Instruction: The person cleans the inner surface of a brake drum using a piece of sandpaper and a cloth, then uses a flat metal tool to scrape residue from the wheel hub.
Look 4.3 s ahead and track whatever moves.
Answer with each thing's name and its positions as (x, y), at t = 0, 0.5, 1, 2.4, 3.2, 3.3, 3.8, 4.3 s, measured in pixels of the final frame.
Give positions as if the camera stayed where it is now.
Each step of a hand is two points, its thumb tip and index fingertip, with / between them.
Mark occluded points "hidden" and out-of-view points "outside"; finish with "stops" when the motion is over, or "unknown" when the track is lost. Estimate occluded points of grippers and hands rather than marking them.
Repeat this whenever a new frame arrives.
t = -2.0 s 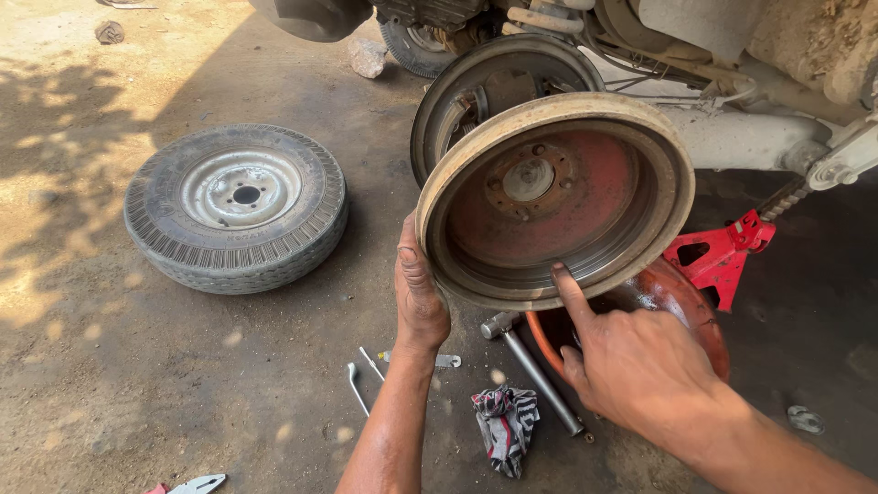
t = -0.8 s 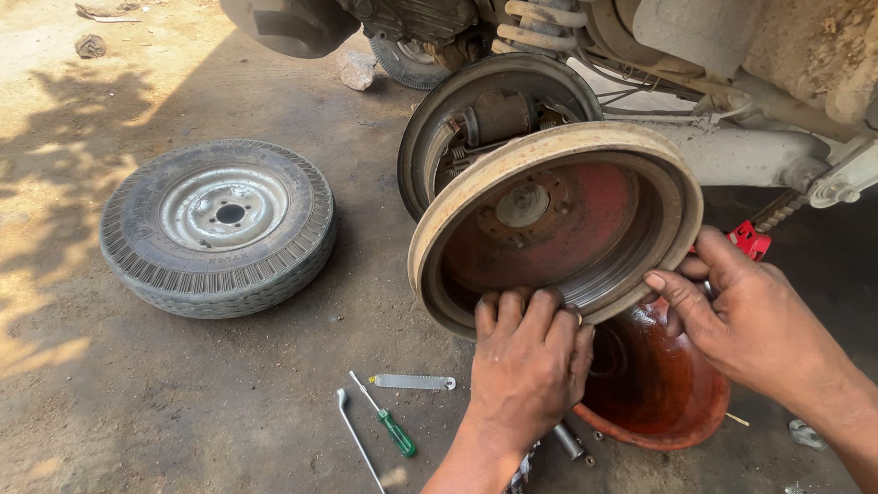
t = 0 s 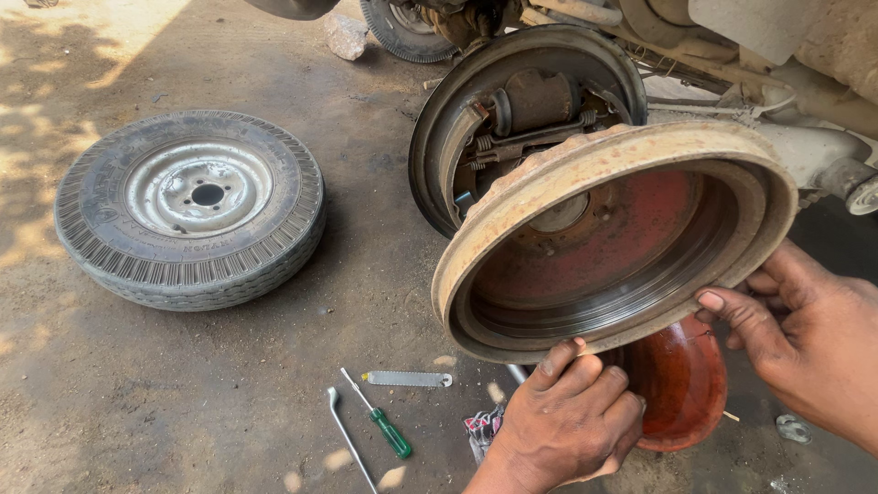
rusty brake drum: (613, 242) (607, 245) (604, 245) (597, 247) (597, 252) (597, 254) (597, 257) (627, 277)
left hand: (635, 413)/(620, 414) (638, 346)/(622, 297) (633, 350)/(608, 322) (637, 365)/(603, 309) (643, 365)/(629, 288) (640, 366)/(627, 289) (645, 370)/(631, 292) (524, 350)/(524, 331)
right hand: (716, 295)/(715, 274) (698, 296)/(712, 278) (692, 307)/(715, 285) (697, 318)/(710, 301) (694, 323)/(702, 305) (694, 323)/(700, 306) (682, 340)/(693, 316) (727, 430)/(734, 405)

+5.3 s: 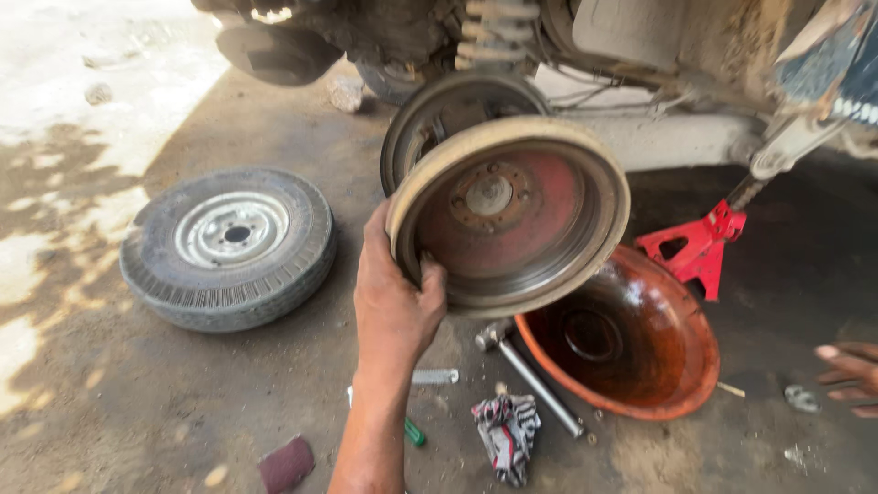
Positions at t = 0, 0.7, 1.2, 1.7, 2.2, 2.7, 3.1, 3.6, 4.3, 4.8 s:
maroon sandpaper with blue backing: (285, 464) (285, 464) (285, 464) (285, 464) (387, 441) (551, 405) (448, 311) (413, 302) (447, 290) (429, 300)
red sandpaper strip: hidden hidden (832, 425) (686, 404) (445, 343) stops
left hand: (427, 259)/(389, 200) (429, 266)/(394, 206) (423, 283)/(404, 233) (571, 420)/(574, 378) (314, 439)/(308, 439) (524, 375)/(513, 355) (332, 227)/(339, 215) (416, 216)/(415, 187) (425, 223)/(416, 173) (423, 238)/(411, 183)

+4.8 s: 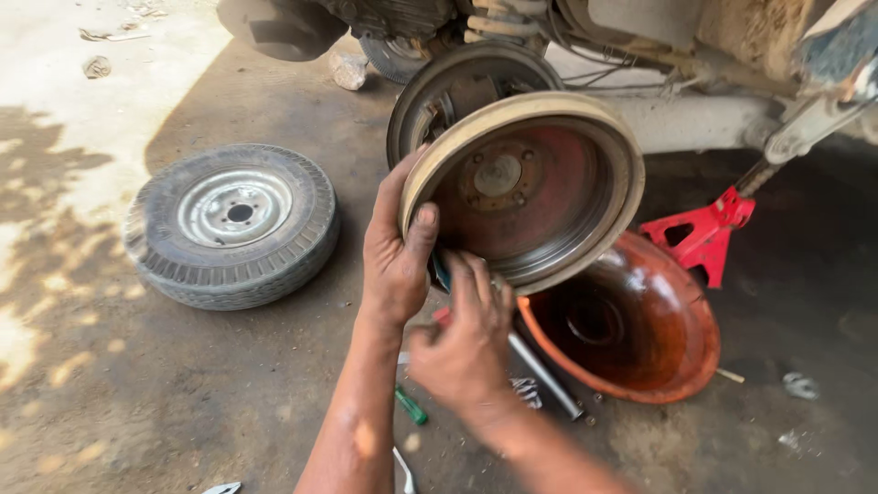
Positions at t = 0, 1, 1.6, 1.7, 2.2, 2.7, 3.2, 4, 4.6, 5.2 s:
maroon sandpaper with blue backing: (442, 270) (537, 267) (434, 268) (451, 280) (532, 266) (507, 264) (433, 270) (430, 270) (517, 277) (491, 278)
left hand: (432, 209)/(418, 152) (476, 147)/(482, 86) (442, 175)/(437, 122) (436, 181)/(431, 130) (431, 196)/(420, 140) (430, 212)/(415, 166) (491, 170)/(465, 109) (450, 167)/(441, 109) (432, 165)/(443, 118) (459, 156)/(450, 133)
right hand: (425, 327)/(443, 259) (523, 295)/(525, 266) (442, 324)/(467, 269) (455, 324)/(464, 268) (545, 296)/(523, 259) (510, 313)/(521, 276) (416, 330)/(453, 256) (405, 327)/(452, 256) (519, 306)/(520, 261) (489, 312)/(495, 261)

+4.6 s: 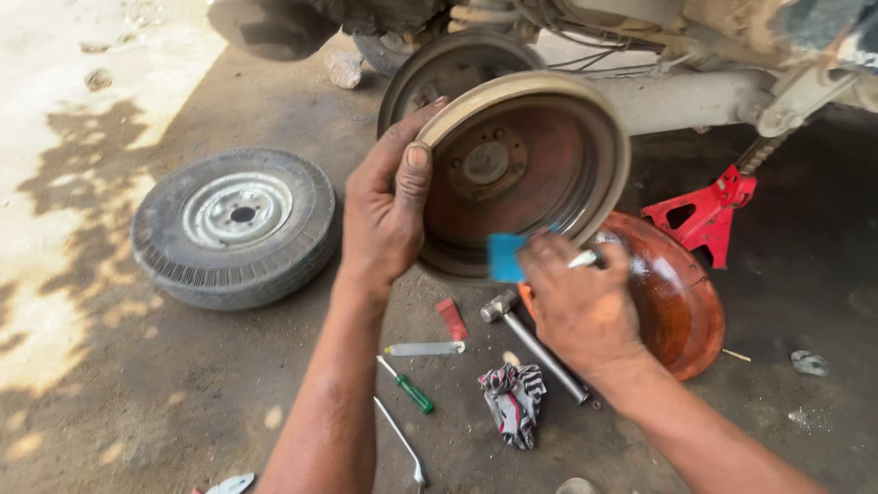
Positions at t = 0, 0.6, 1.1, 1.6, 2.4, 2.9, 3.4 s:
rusty brake drum: (514, 178) (525, 170) (517, 171) (525, 159) (525, 173) (518, 166) (521, 182)
maroon sandpaper with blue backing: (513, 257) (491, 259) (442, 256) (448, 247) (444, 251) (475, 258) (546, 257)
left hand: (422, 149)/(434, 105) (448, 139)/(443, 120) (480, 108)/(470, 83) (472, 109)/(470, 71) (480, 129)/(475, 76) (447, 158)/(438, 110) (447, 176)/(434, 118)
right hand: (521, 288)/(519, 243) (492, 294)/(496, 245) (434, 277)/(447, 247) (434, 306)/(454, 234) (418, 308)/(463, 241) (474, 312)/(493, 243) (558, 282)/(541, 246)

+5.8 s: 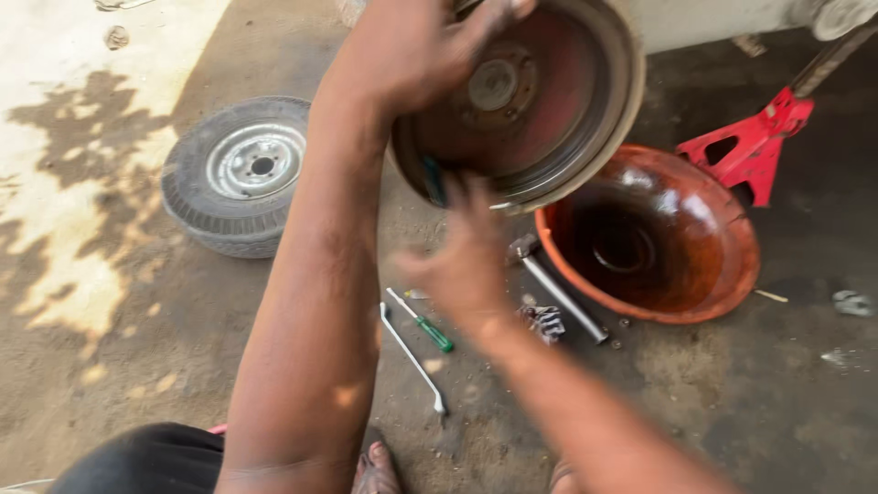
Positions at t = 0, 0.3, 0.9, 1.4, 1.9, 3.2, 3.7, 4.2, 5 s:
rusty brake drum: (517, 93) (508, 91) (515, 95) (497, 101) (510, 89) (509, 75) (502, 78) (508, 79) (496, 73)
maroon sandpaper with blue backing: (435, 181) (515, 184) (426, 169) (459, 197) (522, 183) (469, 177) (418, 142) (427, 153) (421, 151)
left hand: (506, 7)/outside (498, 15)/outside (502, 27)/outside (476, 35)/outside (450, 55)/(451, 1) (453, 42)/outside (520, 19)/outside (486, 22)/outside (481, 13)/outside
right hand: (412, 247)/(453, 171) (518, 212)/(513, 169) (409, 240)/(445, 181) (439, 242)/(470, 178) (529, 214)/(529, 168) (465, 238)/(491, 191) (387, 232)/(442, 155) (405, 237)/(446, 159) (406, 239)/(447, 163)

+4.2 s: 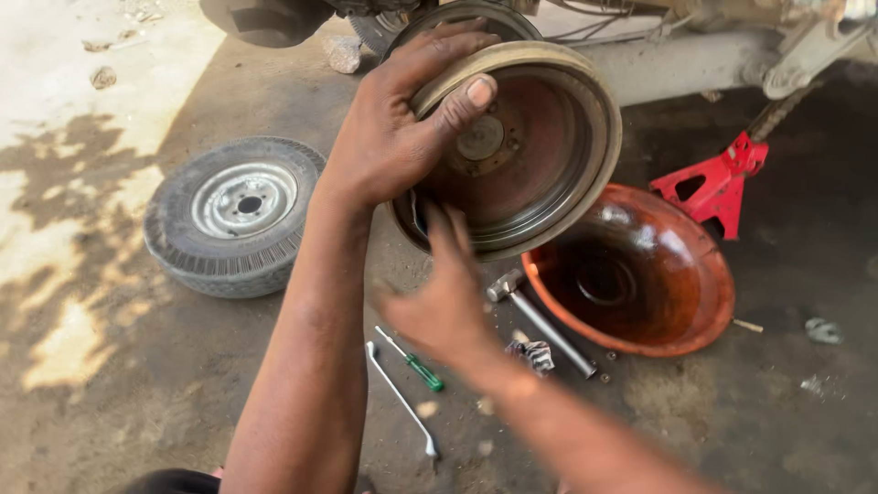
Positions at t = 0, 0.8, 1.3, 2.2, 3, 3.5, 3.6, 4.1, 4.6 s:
rusty brake drum: (503, 151) (490, 144) (491, 160) (498, 160) (496, 171) (514, 157) (512, 154) (529, 161) (517, 172)
maroon sandpaper with blue backing: (418, 214) (412, 211) (453, 246) (501, 251) (483, 255) (449, 232) (493, 237) (469, 251) (534, 268)
left hand: (482, 100)/(480, 45) (476, 90)/(469, 43) (480, 88)/(475, 37) (443, 112)/(396, 21) (408, 181)/(388, 112) (502, 69)/(468, 58) (485, 69)/(448, 68) (494, 70)/(444, 69) (504, 115)/(462, 72)
right hand: (396, 299)/(438, 220) (397, 301)/(438, 223) (474, 317)/(479, 238) (512, 284)/(509, 246) (503, 295)/(503, 243) (459, 290)/(461, 221) (514, 280)/(509, 230) (460, 315)/(471, 233) (544, 301)/(533, 252)

